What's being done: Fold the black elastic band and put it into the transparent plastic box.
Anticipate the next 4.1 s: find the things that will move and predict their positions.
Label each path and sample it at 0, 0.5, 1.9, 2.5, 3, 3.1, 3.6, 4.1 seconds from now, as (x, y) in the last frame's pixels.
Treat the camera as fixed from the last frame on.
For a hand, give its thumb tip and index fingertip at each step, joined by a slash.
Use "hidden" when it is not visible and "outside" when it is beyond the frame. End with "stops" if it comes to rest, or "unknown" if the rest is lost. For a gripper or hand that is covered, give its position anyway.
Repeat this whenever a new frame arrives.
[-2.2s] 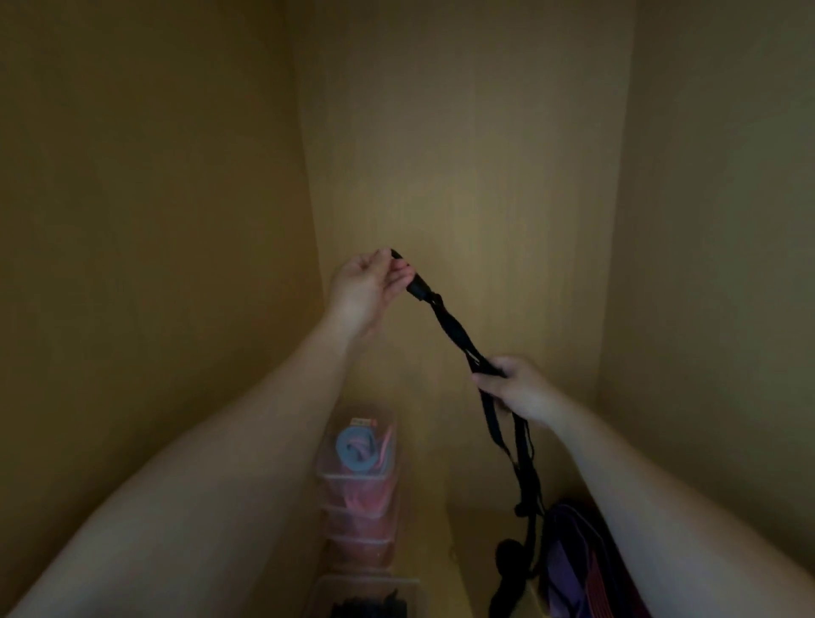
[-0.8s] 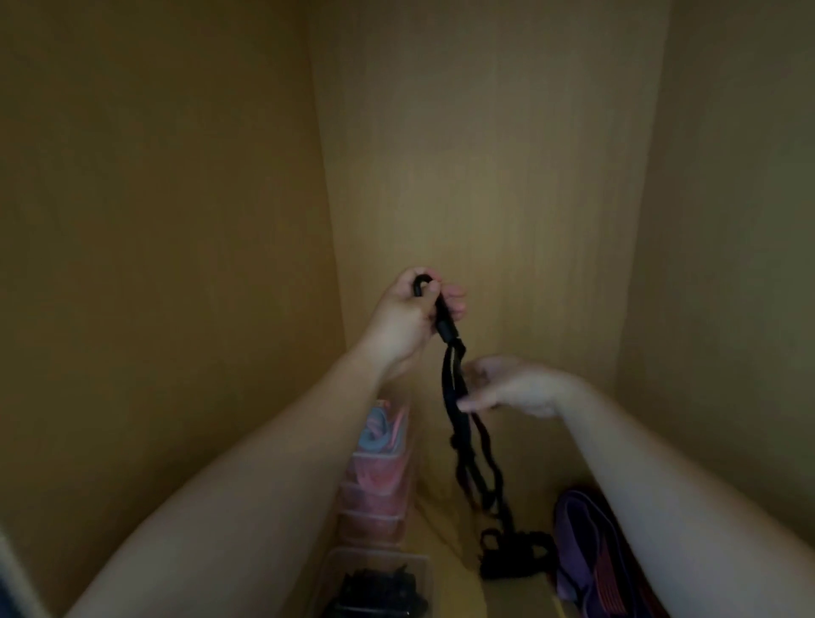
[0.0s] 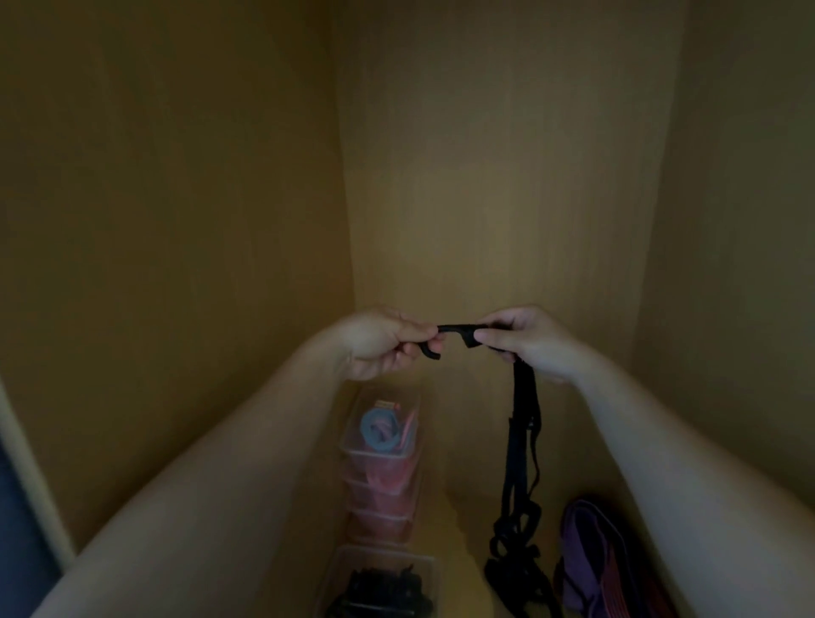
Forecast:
black elastic band with hooks: (522, 446) (494, 431) (514, 462) (510, 480) (517, 479) (512, 478) (514, 468) (513, 470)
left hand: (437, 334)/(445, 340) (448, 320)/(453, 322) (477, 382)/(471, 364) (467, 406)/(471, 409) (480, 411)/(469, 398) (477, 406)/(469, 400) (476, 400)/(474, 411) (471, 402)/(463, 410)
right hand: (471, 335)/(467, 336) (475, 330)/(469, 353) (490, 350)/(486, 381) (476, 373)/(476, 396) (479, 395)/(482, 403) (475, 395)/(480, 401) (486, 384)/(481, 397) (487, 368)/(474, 392)

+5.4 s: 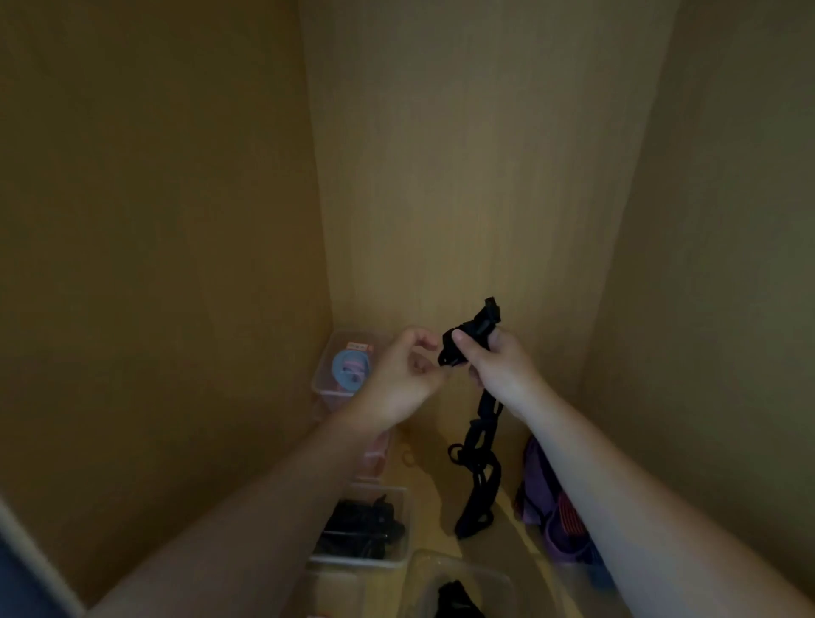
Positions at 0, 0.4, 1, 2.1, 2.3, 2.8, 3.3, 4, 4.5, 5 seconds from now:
black elastic band with hooks: (485, 401) (487, 413) (490, 431) (482, 421) (487, 414) (477, 413) (474, 395) (468, 393) (473, 393) (465, 373)
left hand: (446, 364)/(443, 347) (452, 384)/(447, 373) (461, 406)/(465, 401) (451, 399)/(448, 375) (447, 372)/(445, 373) (442, 397)/(439, 379) (439, 377)/(443, 391) (442, 395)/(435, 386) (447, 379)/(449, 398) (443, 386)/(428, 376)
right hand: (453, 329)/(454, 344) (453, 349)/(453, 368) (453, 376)/(463, 381) (457, 361)/(456, 374) (463, 365)/(460, 369) (457, 359)/(453, 384) (452, 365)/(460, 360) (447, 367)/(445, 373) (458, 378)/(455, 362) (446, 365)/(446, 363)

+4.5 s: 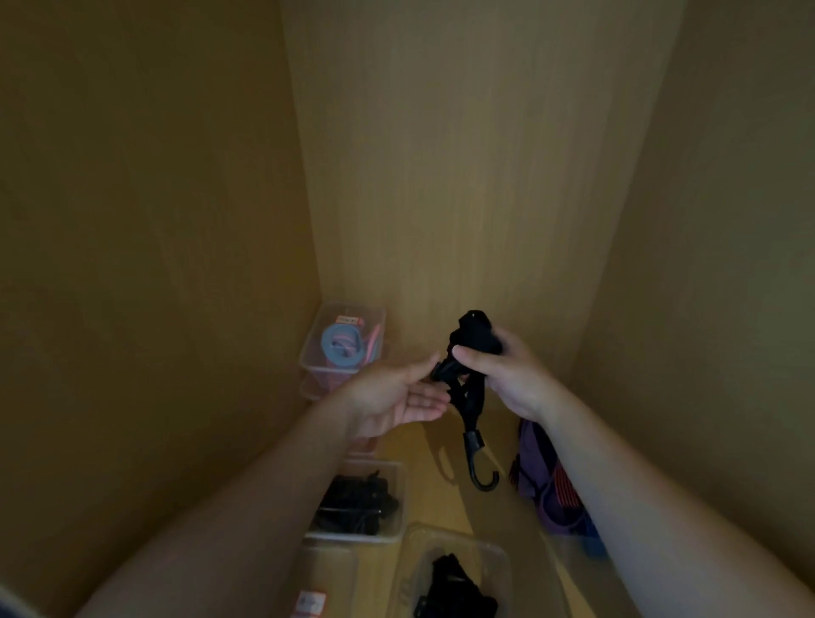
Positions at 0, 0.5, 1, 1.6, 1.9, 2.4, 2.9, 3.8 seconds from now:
black elastic band with hooks: (470, 370) (462, 348) (459, 357) (466, 358) (453, 354) (443, 341) (450, 348) (487, 359)
left hand: (442, 355)/(444, 374) (439, 362)/(422, 352) (411, 374)/(419, 366) (440, 343)/(439, 358) (433, 344)/(424, 347) (425, 339)/(411, 338) (446, 354)/(431, 346) (449, 366)/(467, 356)
right hand: (454, 354)/(451, 337) (441, 340)/(441, 338) (441, 369)/(437, 352) (446, 381)/(442, 351) (448, 402)/(447, 358) (470, 373)/(459, 353) (471, 384)/(460, 377) (449, 377)/(467, 323)

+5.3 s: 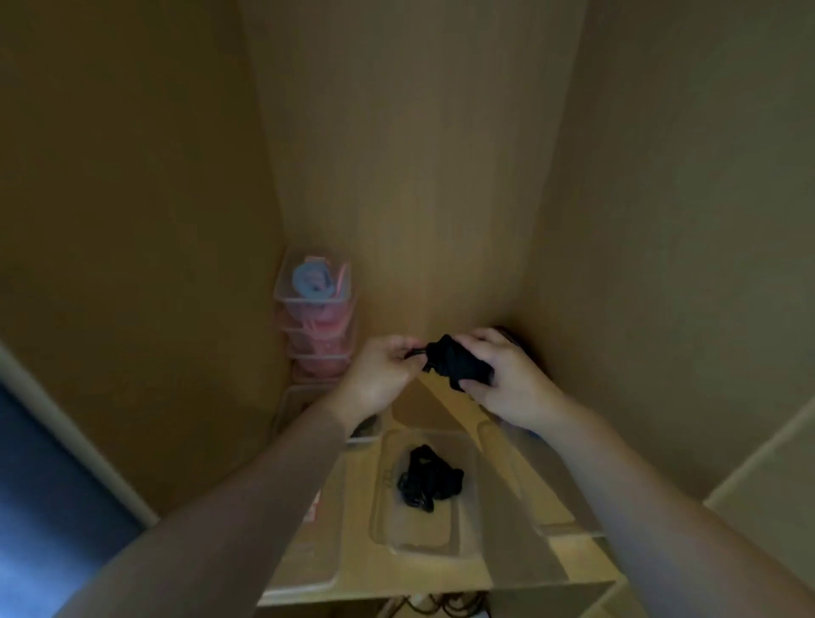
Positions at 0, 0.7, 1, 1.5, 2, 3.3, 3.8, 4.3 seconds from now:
black elastic band with hooks: (456, 361) (435, 507) (444, 513) (444, 508) (443, 509) (453, 503) stops
transparent lid with label: (313, 512) (313, 512) (313, 512) (313, 512) (313, 512) (315, 509) (309, 501) (315, 483)
left hand: (423, 359)/(432, 349) (407, 521)/(405, 478) (427, 532)/(417, 499) (423, 517)/(429, 500) (420, 523)/(421, 513) outside outside (271, 560)/(281, 538)
right hand: (457, 381)/(449, 331) (445, 540)/(428, 465) (461, 502)/(430, 482) (467, 513)/(439, 492) (463, 505)/(434, 481) (330, 592)/(327, 582) (325, 566)/(324, 571) (344, 563)/(347, 566)

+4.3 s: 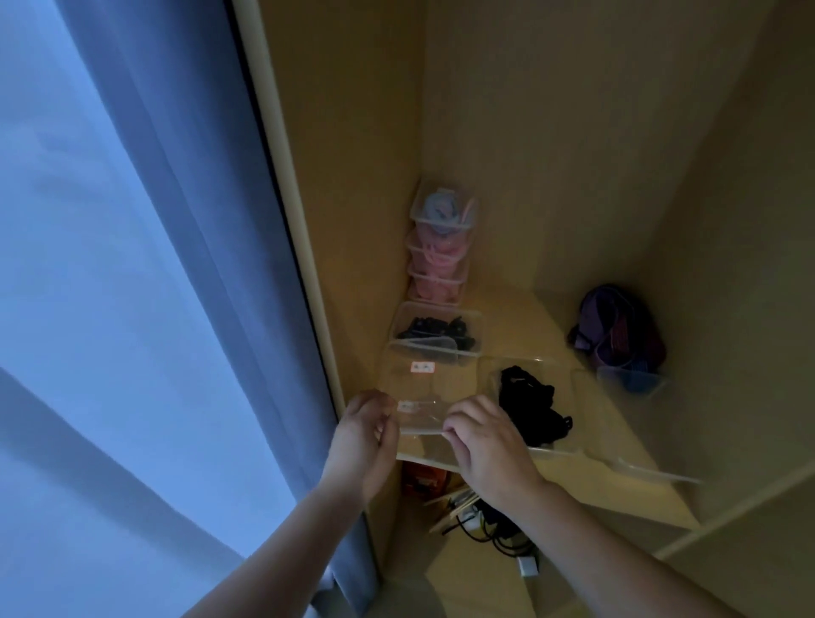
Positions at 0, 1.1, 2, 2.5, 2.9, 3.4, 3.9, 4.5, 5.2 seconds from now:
transparent lid with label: (419, 385) (528, 412) (519, 408) (527, 406) (536, 407) (538, 408) (531, 406) stops
left hand: (394, 414)/(401, 404) (513, 409)/(515, 367) (507, 403)/(504, 372) (505, 403)/(500, 366) (518, 399)/(509, 366) (518, 393)/(516, 364) (507, 391)/(496, 360) (521, 386)/(507, 353) (495, 388)/(497, 363)
right hand: (447, 431)/(448, 435) (538, 396)/(535, 374) (519, 389)/(520, 368) (540, 388)/(539, 371) (558, 397)/(552, 380) (573, 388)/(565, 371) (556, 396)/(556, 379) (552, 398)/(557, 363) (549, 397)/(553, 360)

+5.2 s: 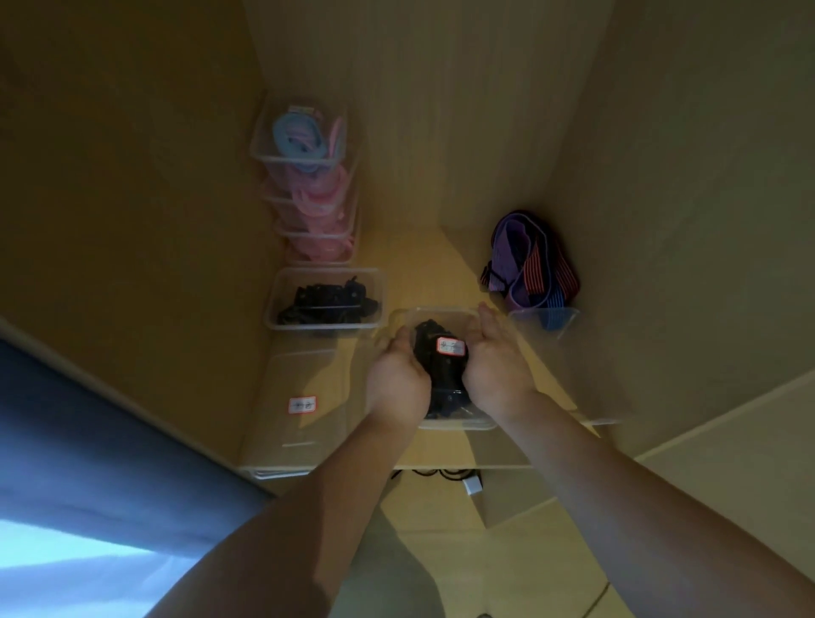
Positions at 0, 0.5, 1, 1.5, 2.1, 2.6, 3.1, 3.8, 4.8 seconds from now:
black elastic band with hooks: (447, 389) (447, 389) (447, 389) (447, 389) (437, 348) (343, 272) (349, 275) (417, 299) (401, 237)
transparent plastic box: (444, 371) (444, 371) (444, 371) (443, 372) (416, 320) (329, 274) (328, 280) (402, 296) (406, 236)
transparent lid with label: (446, 364) (444, 366) (441, 367) (442, 363) (411, 309) (330, 269) (326, 277) (402, 290) (409, 234)
lidded transparent box of black straps: (327, 301) (327, 301) (327, 301) (327, 301) (327, 301) (327, 301) (329, 308) (394, 323) (408, 277)
left hand: (405, 353)/(404, 320) (417, 346)/(414, 329) (405, 351)/(404, 324) (403, 349)/(402, 325) (390, 347)/(390, 350) (338, 300)/(343, 300) (344, 289)/(327, 308) (407, 313)/(404, 315) (394, 271)/(383, 264)
right hand: (469, 350)/(470, 305) (433, 331)/(428, 300) (438, 341)/(441, 308) (452, 366)/(459, 333) (449, 289)/(427, 282) (389, 253)/(390, 243) (364, 260)/(363, 263) (443, 283)/(440, 288) (433, 262)/(435, 263)

